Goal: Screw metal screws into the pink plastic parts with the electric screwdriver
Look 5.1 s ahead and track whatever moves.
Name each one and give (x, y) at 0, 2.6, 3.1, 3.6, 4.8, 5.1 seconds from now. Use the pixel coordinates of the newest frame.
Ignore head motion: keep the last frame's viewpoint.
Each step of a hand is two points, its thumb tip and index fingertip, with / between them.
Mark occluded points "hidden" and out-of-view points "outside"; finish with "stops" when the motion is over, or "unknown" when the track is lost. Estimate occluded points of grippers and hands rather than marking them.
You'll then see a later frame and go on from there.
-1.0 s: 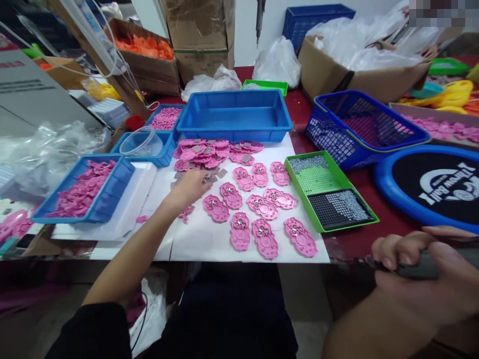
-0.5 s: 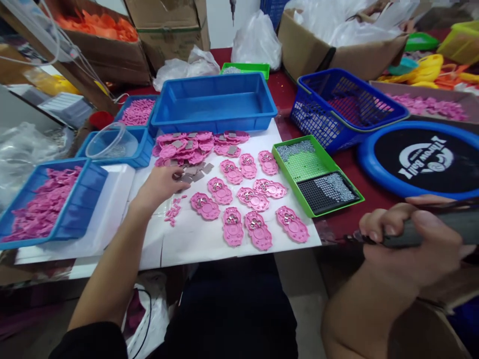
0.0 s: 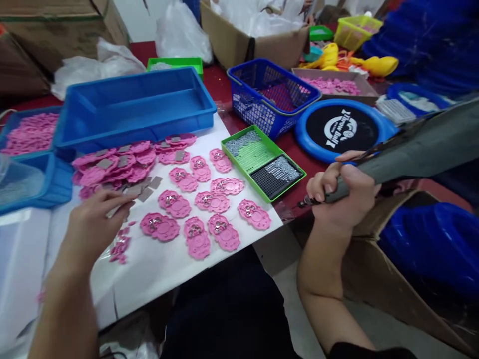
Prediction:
grey electric screwdriver: (404, 160) hidden (329, 206) (332, 181) (306, 179) (303, 179)
pink plastic toy shell: (254, 214) (254, 214) (255, 217) (259, 218) (266, 226) (266, 226)
small grey cover plate: (124, 197) (244, 209) (244, 209) (248, 209) (252, 213) (252, 213)
left hand: (128, 199)/(144, 191) (278, 243)/(282, 238) (253, 214)/(250, 207) (255, 215)/(256, 211) (259, 222)/(263, 214) (258, 223)/(263, 213)

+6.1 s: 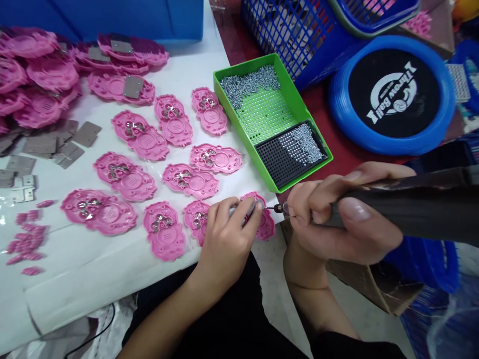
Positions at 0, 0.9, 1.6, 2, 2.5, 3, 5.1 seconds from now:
grey electric screwdriver: (415, 202) (429, 209) hidden hidden outside outside hidden
small grey cover plate: (251, 210) (252, 209) (253, 210) (256, 209) (259, 213) (265, 211) (258, 212)
right hand: (346, 201)/(360, 187) (299, 206)/(317, 187) (316, 207)/(328, 184) unknown

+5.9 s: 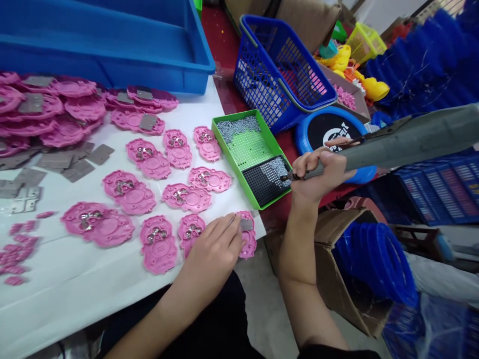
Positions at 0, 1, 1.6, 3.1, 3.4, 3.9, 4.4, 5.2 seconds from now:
grey electric screwdriver: (397, 144) (396, 143) (378, 226) (352, 206) (409, 192) (399, 143) (385, 132) (372, 209)
pink plastic toy shell: (246, 235) (249, 238) (248, 241) (250, 243) (249, 244) (250, 225) (250, 223) (253, 230)
left hand: (239, 239)/(244, 230) (240, 234)/(254, 220) (243, 231)/(250, 213) (239, 231)/(248, 217) (240, 235)/(250, 230) (247, 242)/(255, 229) (241, 239)/(262, 222) (243, 235)/(256, 203)
right hand: (323, 154)/(330, 159) (324, 147)/(326, 148) (304, 225)/(317, 213) (268, 221)/(273, 208) (341, 182)/(343, 180) (323, 151)/(330, 149) (312, 144)/(322, 145) (288, 208)/(294, 200)

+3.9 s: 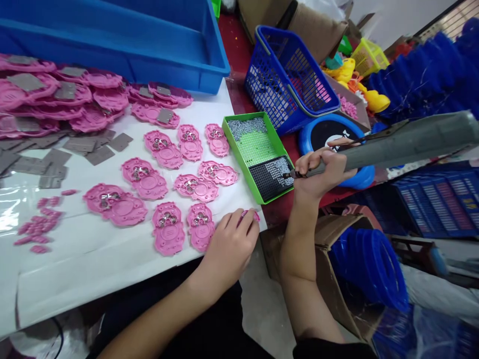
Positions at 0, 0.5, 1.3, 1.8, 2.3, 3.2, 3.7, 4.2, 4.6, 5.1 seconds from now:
grey electric screwdriver: (393, 147) (381, 137) (366, 199) (360, 202) (425, 203) (395, 178) (416, 204) (415, 201) (433, 216) (425, 220)
pink plastic toy shell: (253, 218) (254, 216) (256, 223) (255, 224) (256, 221) (126, 89) hidden hidden hidden hidden
pink plastic toy shell: (115, 204) (115, 204) (115, 204) (115, 204) (115, 204) (115, 204) (125, 205) (198, 225) (242, 219) (244, 219)
left hand: (250, 234)/(257, 223) (244, 231)/(264, 216) (246, 228)/(260, 198) (245, 229)/(261, 198) (250, 227)/(259, 221) (124, 113)/(151, 103) (133, 217)/(114, 173) (204, 236)/(201, 193) (243, 221)/(242, 196) (245, 223)/(248, 197)
right hand: (325, 151)/(331, 150) (315, 145)/(324, 146) (292, 198)/(298, 192) (274, 206)/(285, 199) (330, 201)/(329, 184) (326, 176)/(349, 156) (340, 195)/(365, 184) (367, 196)/(374, 189) (392, 207)/(388, 202) (374, 207)/(383, 205)

